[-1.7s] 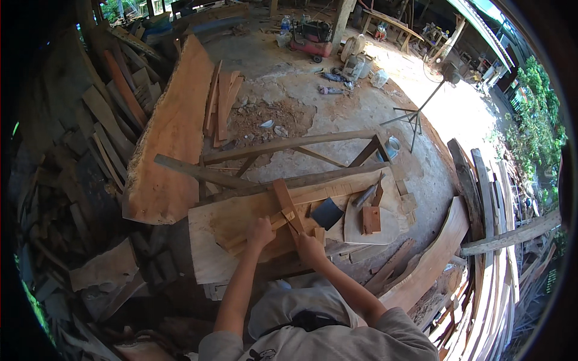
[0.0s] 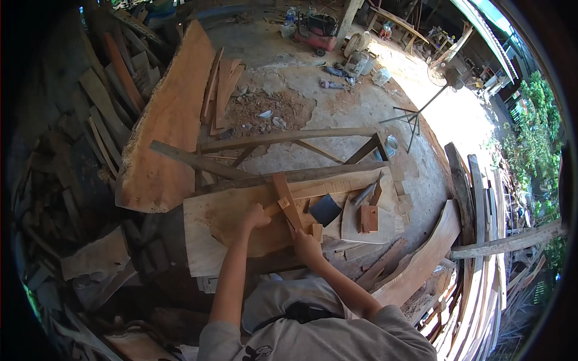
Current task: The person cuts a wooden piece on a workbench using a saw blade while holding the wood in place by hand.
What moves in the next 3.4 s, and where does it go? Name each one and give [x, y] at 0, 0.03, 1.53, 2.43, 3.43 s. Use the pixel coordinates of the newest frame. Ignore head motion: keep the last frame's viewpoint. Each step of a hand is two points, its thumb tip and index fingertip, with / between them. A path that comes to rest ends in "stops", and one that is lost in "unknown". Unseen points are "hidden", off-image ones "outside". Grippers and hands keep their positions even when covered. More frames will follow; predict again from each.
thin saw with blue handle: [292, 224] [295, 231] [288, 223] [329, 277] [323, 257]
right hand: [297, 238]/[301, 238] [301, 244]/[305, 244] [293, 232]/[296, 231] [327, 267]/[318, 273] [336, 268]/[326, 274]

